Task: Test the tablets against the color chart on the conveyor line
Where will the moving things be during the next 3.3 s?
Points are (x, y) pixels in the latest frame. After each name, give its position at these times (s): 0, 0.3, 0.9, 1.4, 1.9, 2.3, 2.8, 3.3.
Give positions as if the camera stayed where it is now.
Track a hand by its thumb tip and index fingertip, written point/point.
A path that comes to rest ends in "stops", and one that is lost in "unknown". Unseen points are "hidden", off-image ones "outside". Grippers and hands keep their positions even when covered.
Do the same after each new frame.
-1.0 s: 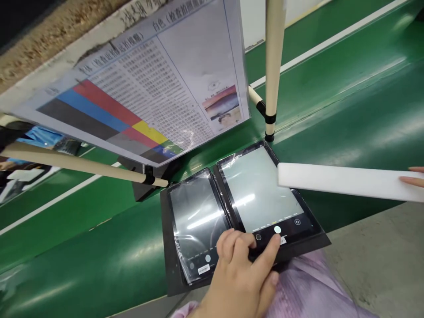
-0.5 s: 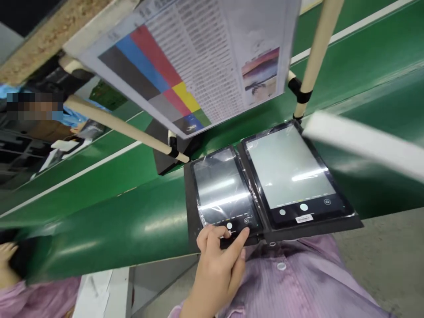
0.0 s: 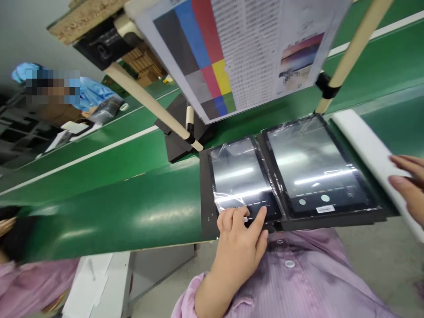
white foam strip: (381, 168) (399, 173) stops
black tablet in plastic film: (242, 183) (240, 186) (232, 180) (233, 186) (254, 183) (271, 171) (265, 162) (265, 174)
black tablet in plastic film: (314, 168) (312, 170) (321, 176) outside stops
black foam tray: (278, 184) (277, 183) (304, 272) stops
left hand: (259, 229)/(264, 210) (232, 224)/(216, 195) (205, 211)/(193, 195) (202, 191)/(207, 185) (199, 250)/(196, 209) (282, 249)/(197, 207) (267, 221)/(193, 212) (231, 257)/(201, 203)
right hand: (381, 175)/(380, 161) (348, 186)/(346, 158) (358, 185)/(348, 162) (351, 192)/(343, 161) (373, 243)/(282, 193) (380, 195)/(282, 187) (348, 174)/(282, 179) (366, 191)/(287, 187)

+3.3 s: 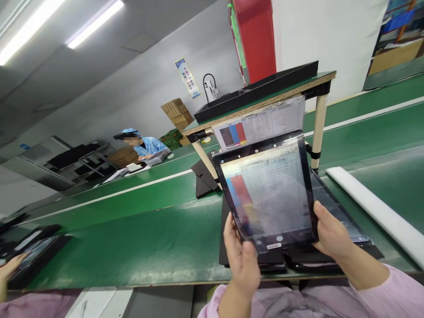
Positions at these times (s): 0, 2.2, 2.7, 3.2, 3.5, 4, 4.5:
black tablet in plastic film: (266, 194) (232, 238) stops
black tablet in plastic film: (338, 210) (320, 201) (271, 188) (270, 188) (269, 189) (268, 188) (267, 193)
left hand: (246, 235)/(228, 211) (315, 230)/(289, 204) (278, 231)/(229, 209) (276, 234)/(225, 212) (276, 234)/(224, 212) (276, 232)/(224, 213) (276, 240)/(226, 220)

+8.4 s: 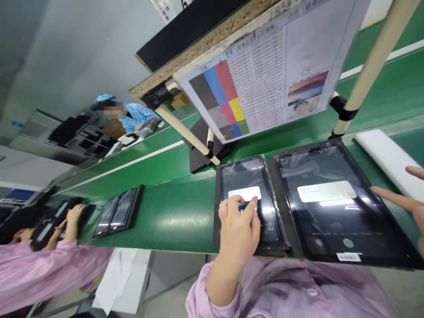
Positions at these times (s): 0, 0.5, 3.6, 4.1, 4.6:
white foam strip: (394, 163) outside hidden hidden (181, 214)
black tablet in plastic film: (249, 203) (246, 204) hidden hidden (80, 224)
black tablet in plastic film: (335, 203) (336, 202) hidden hidden (89, 218)
black foam tray: (282, 208) (283, 205) hidden hidden (75, 228)
yellow paper sheet: hidden hidden (216, 243) (183, 253) (117, 272)
left hand: (251, 211)/(258, 197) (212, 218)/(213, 209) (234, 241)/(233, 242) unknown
right hand: (422, 212)/(383, 170) (414, 201)/outside unknown

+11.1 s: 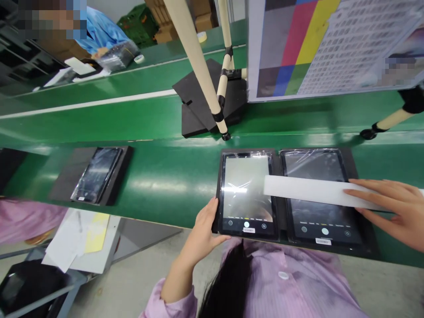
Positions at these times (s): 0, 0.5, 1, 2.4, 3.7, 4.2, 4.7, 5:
white foam strip: (331, 193) (333, 194) (331, 192) (395, 207) hidden outside stops
black tablet in plastic film: (247, 193) (247, 192) (247, 192) (247, 192) (247, 192) (248, 193) (256, 189) (254, 191)
black tablet in plastic film: (321, 198) (321, 198) (321, 198) (321, 198) (321, 198) (317, 197) (343, 207) (343, 207)
black foam tray: (282, 198) (281, 197) (281, 197) (281, 197) (281, 197) (283, 197) (304, 202) (301, 206)
right hand: (362, 204)/(343, 193) (359, 205)/(342, 192) (362, 202)/(344, 190) outside unknown

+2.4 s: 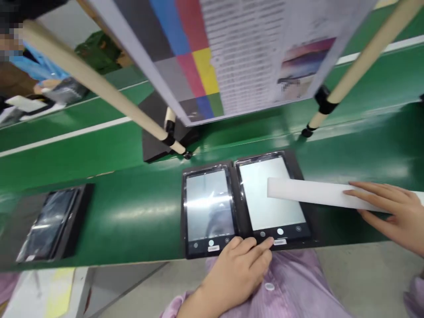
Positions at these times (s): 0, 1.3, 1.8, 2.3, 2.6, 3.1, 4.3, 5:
white foam strip: (338, 194) hidden (395, 207) stops
black tablet in plastic film: (209, 210) (209, 210) (211, 210) (224, 202) (218, 206) (223, 211) (246, 205) (244, 212)
black tablet in plastic film: (272, 200) (272, 200) (274, 200) (295, 205) stops
black foam tray: (240, 205) (240, 205) (242, 208) (261, 209) (257, 214) outside stops
left hand: (268, 264)/(267, 255) (223, 270)/(229, 249) (200, 253)/(175, 224) (206, 244)/(194, 218) (183, 223)/(194, 216) (177, 262)/(182, 228) (248, 274)/(149, 258) outside/(162, 251)

